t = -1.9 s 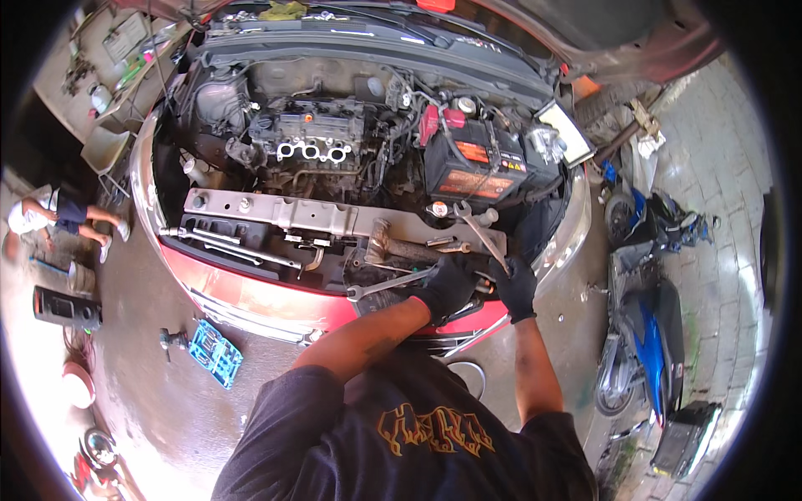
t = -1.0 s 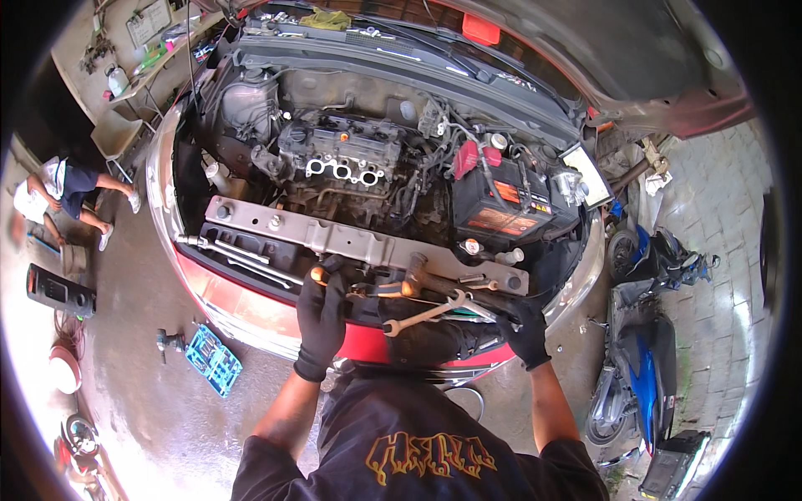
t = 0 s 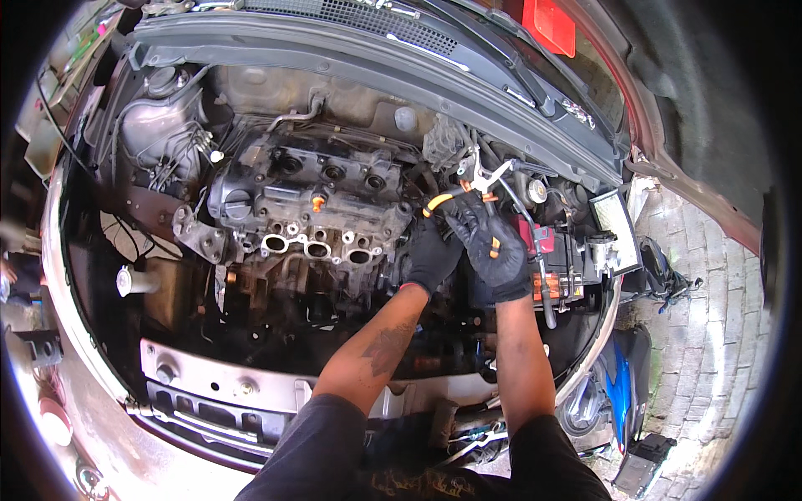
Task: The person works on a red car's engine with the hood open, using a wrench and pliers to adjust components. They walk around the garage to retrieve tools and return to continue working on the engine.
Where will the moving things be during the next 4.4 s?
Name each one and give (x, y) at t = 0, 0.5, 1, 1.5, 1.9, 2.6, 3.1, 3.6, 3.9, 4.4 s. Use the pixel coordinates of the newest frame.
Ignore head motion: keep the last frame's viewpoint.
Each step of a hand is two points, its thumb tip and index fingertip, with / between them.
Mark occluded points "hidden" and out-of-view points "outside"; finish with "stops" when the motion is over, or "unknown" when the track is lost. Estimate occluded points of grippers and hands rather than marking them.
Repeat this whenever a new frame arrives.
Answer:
orange-handled pliers: (461, 217) (454, 227) (419, 220) (419, 217) (412, 215) (415, 222) (417, 233) (424, 233) (421, 228) hidden
left hand: (461, 232)/(438, 207) (465, 256)/(458, 225) (454, 285)/(442, 237) (457, 276)/(448, 240) (458, 254)/(444, 234) (414, 223)/(419, 231) (419, 227)/(420, 233) (417, 227)/(419, 233) (423, 225)/(426, 227) (415, 229)/(420, 237)
right hand: (493, 218)/(476, 189) (449, 203)/(435, 204) (405, 198)/(403, 207) (415, 209)/(417, 212) (424, 210)/(423, 208) (426, 219)/(425, 214) (423, 210)/(422, 211) (424, 205)/(423, 207) (426, 205)/(427, 204) (426, 214)/(430, 210)

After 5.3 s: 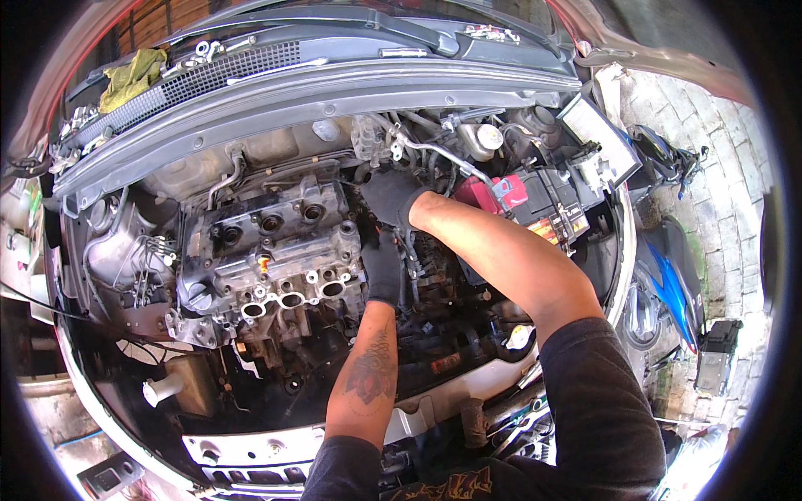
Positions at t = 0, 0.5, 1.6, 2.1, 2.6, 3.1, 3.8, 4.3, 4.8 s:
left hand: (383, 230)/(391, 235) (379, 226)/(387, 220) (395, 235)/(383, 216) (383, 227)/(392, 214) (386, 220)/(395, 212) (416, 237)/(411, 233) (414, 238)/(391, 217) (404, 241)/(391, 223) (418, 244)/(405, 222)
right hand: (378, 200)/(378, 198) (396, 228)/(383, 203) (388, 218)/(375, 186) (379, 207)/(375, 190) (385, 203)/(386, 197) (393, 202)/(389, 195) (380, 193)/(376, 189) (393, 196)/(384, 178) (396, 212)/(383, 190)

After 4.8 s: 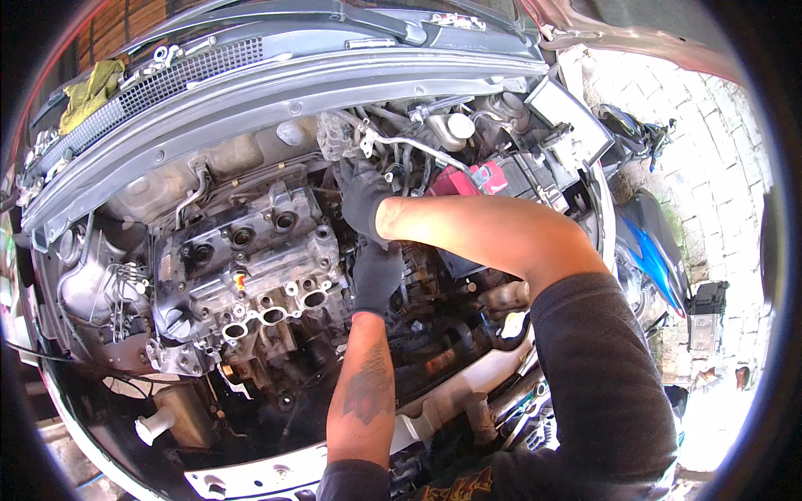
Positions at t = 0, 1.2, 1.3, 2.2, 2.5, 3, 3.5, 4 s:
orange-handled pliers: hidden hidden hidden (359, 224) (374, 231) (366, 223) (369, 232) (366, 237)
left hand: (394, 241)/(377, 221) (396, 242)/(380, 225) (395, 241)/(379, 225) (407, 243)/(389, 228) (404, 240)/(371, 227) (386, 232)/(355, 218) (384, 232)/(364, 223) (376, 230)/(363, 227)
right hand: (367, 211)/(352, 190) (344, 217)/(336, 192) (341, 216)/(333, 193) (359, 228)/(358, 232) (353, 210)/(356, 223) (379, 224)/(364, 211) (354, 205)/(359, 204) (349, 201)/(350, 199)

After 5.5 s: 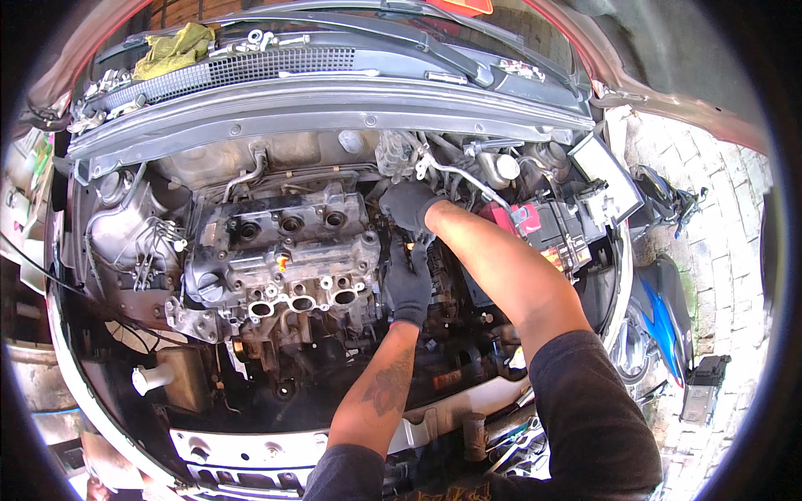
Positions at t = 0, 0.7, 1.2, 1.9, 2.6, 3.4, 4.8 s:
left hand: (418, 247)/(399, 235) (416, 249)/(408, 237) (413, 251)/(408, 240) (409, 255)/(410, 238) (416, 245)/(413, 230) (449, 234)/(450, 220) (409, 247)/(396, 252)
right hand: (398, 210)/(391, 212) (414, 238)/(407, 224) (403, 234)/(396, 225) (410, 239)/(404, 222) (413, 228)/(413, 218) (435, 218)/(413, 192) (398, 224)/(404, 220)

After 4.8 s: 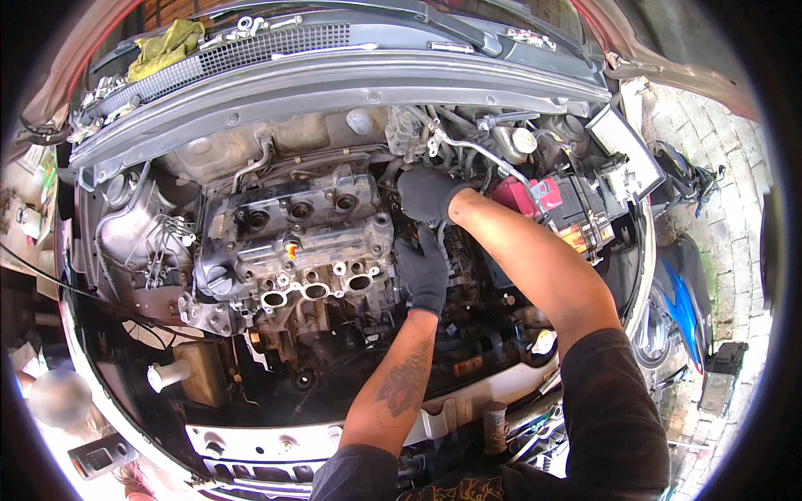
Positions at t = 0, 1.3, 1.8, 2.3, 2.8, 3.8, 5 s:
left hand: (425, 229)/(412, 235) (424, 238)/(427, 223) (407, 221)/(416, 206) (421, 215)/(431, 203) (446, 225)/(444, 219) (429, 239)/(432, 228) (442, 275)/(418, 230)
right hand: (412, 206)/(418, 201) (432, 228)/(420, 199) (414, 211)/(412, 194) (415, 211)/(415, 197) (429, 187)/(429, 185) (415, 195)/(412, 188) (546, 249)/(525, 206)

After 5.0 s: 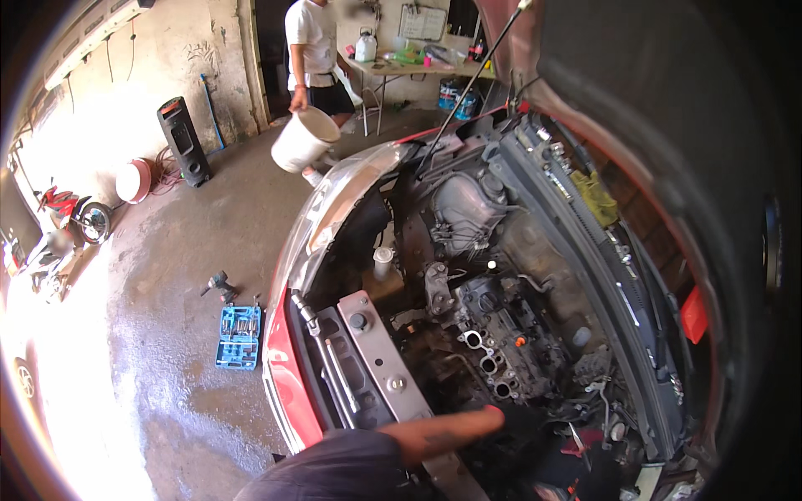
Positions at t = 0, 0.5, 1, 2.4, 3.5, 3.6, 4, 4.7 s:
orange-handled pliers: (580, 451) outside outside outside outside outside stops
green-handled screwdriver: hidden hidden hidden hidden hidden hidden outside (246, 488)
left hand: (542, 430)/(556, 405) (182, 323)/(209, 324) (159, 433)/(235, 455) outside/(421, 500) outside/(441, 500) (442, 500)/(446, 489) (424, 500)/(426, 494) (253, 441)/(260, 448)
right hand: (572, 478)/(589, 452) outside outside outside outside outside outside outside

